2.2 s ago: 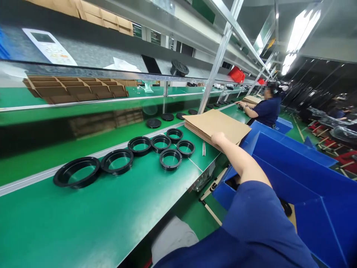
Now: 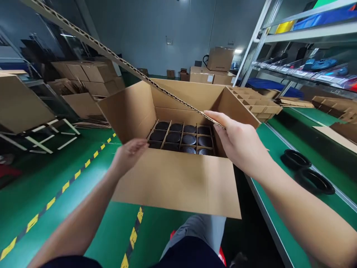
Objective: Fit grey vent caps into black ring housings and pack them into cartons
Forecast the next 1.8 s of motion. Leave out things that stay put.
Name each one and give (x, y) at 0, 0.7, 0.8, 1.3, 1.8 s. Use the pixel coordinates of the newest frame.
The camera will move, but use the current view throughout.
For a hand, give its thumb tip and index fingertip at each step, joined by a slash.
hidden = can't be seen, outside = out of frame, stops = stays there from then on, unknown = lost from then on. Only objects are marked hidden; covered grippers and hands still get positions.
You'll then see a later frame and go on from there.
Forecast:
flat brown cardboard sheet: (139, 74) (174, 119) (177, 126) (178, 133) (177, 136)
left hand: (147, 146)/(148, 143) (168, 165)/(170, 156) (167, 164)/(169, 154) (161, 135)/(157, 124) (163, 144)/(156, 132)
right hand: (221, 127)/(203, 112) (208, 137)/(199, 130) (204, 142)/(197, 136) (194, 153)/(193, 144) (198, 153)/(207, 144)

